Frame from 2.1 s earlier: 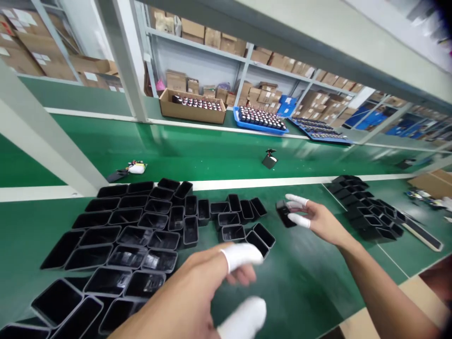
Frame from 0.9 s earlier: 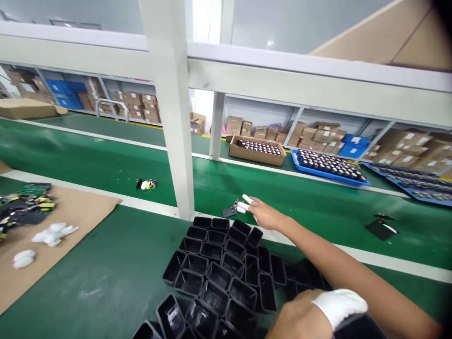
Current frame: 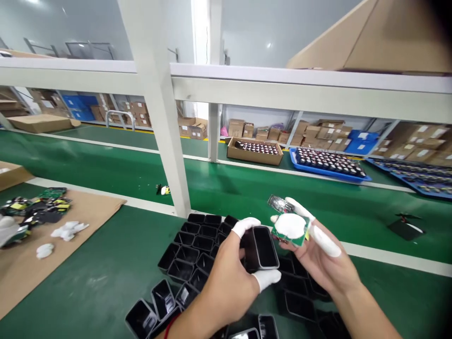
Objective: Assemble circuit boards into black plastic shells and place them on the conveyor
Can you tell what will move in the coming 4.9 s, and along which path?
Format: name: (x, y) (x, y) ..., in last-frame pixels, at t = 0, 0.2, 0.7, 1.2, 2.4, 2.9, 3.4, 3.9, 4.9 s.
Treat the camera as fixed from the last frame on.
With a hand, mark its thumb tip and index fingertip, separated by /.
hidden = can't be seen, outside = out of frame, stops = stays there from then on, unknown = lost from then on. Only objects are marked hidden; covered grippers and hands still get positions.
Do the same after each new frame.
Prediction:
black plastic shell: (260, 249) (266, 254) (266, 261) (266, 261) (266, 259) (265, 259) (265, 260) (272, 262) (279, 260)
green circuit board with white paste and black plug cap: (291, 228) (320, 255) (309, 254) (297, 255) (297, 256) (296, 258) (295, 257) (302, 260) (291, 260)
left hand: (279, 276)/(259, 225) (289, 281)/(270, 230) (291, 285)/(278, 234) (283, 282)/(281, 233) (286, 284)/(283, 234) (287, 285)/(284, 235) (280, 281)/(280, 234) (294, 292)/(290, 235) (285, 277)/(283, 232)
right hand: (308, 222)/(291, 201) (327, 270)/(321, 212) (308, 288)/(339, 223) (296, 280)/(308, 235) (298, 278)/(308, 236) (296, 282)/(307, 235) (297, 283)/(313, 242) (304, 283)/(313, 238) (298, 255)/(272, 230)

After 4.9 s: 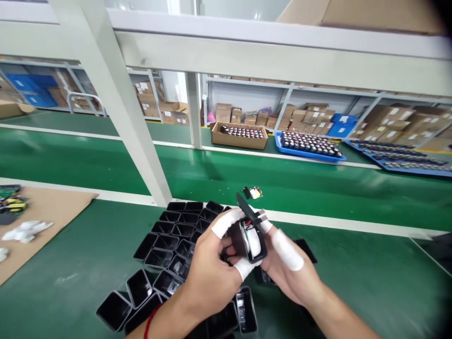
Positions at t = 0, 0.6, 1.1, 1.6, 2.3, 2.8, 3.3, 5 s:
black plastic shell: (247, 241) (258, 257) (257, 249) (264, 260) (342, 238) (331, 245) (305, 273) (378, 206)
green circuit board with white paste and black plug cap: (253, 241) (278, 269) (265, 247) (257, 260) (347, 234) (329, 233) (306, 257) (346, 178)
left hand: (254, 256)/(250, 214) (254, 260)/(261, 222) (256, 259)/(252, 214) (267, 270)/(264, 228) (277, 276)/(272, 234) (271, 273)/(267, 234) (307, 302)/(296, 238) unknown
right hand: (264, 235)/(243, 213) (261, 236)/(243, 223) (268, 253)/(262, 228) (279, 248)/(265, 237) (348, 242)/(345, 233) (343, 247)/(330, 232) (311, 265)/(299, 255) (358, 188)/(361, 185)

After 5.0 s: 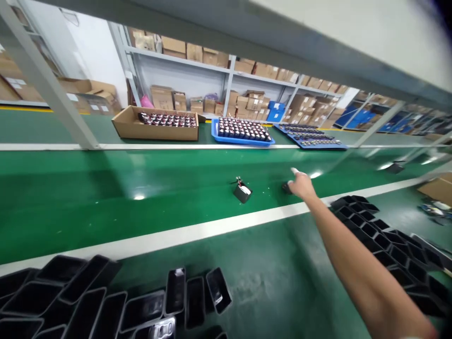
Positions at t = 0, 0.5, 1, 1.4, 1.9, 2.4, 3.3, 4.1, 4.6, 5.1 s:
green circuit board with white paste and black plug cap: (288, 187) (303, 188) (290, 206) (223, 331) hidden hidden hidden hidden hidden hidden
right hand: (282, 177)/(284, 173) (299, 178)/(298, 178) (306, 196)/(274, 198) outside/(205, 287) unknown

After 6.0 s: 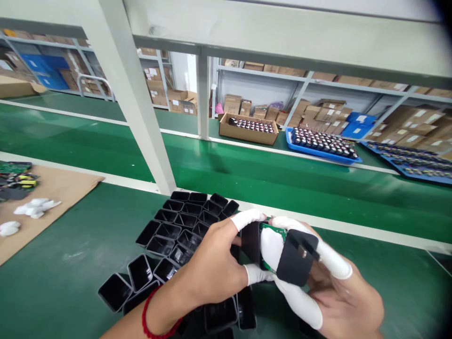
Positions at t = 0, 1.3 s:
green circuit board with white paste and black plug cap: (273, 248) (259, 234)
left hand: (271, 271)/(276, 222) (274, 264)/(269, 215)
right hand: (278, 280)/(288, 230) (267, 268)/(284, 207)

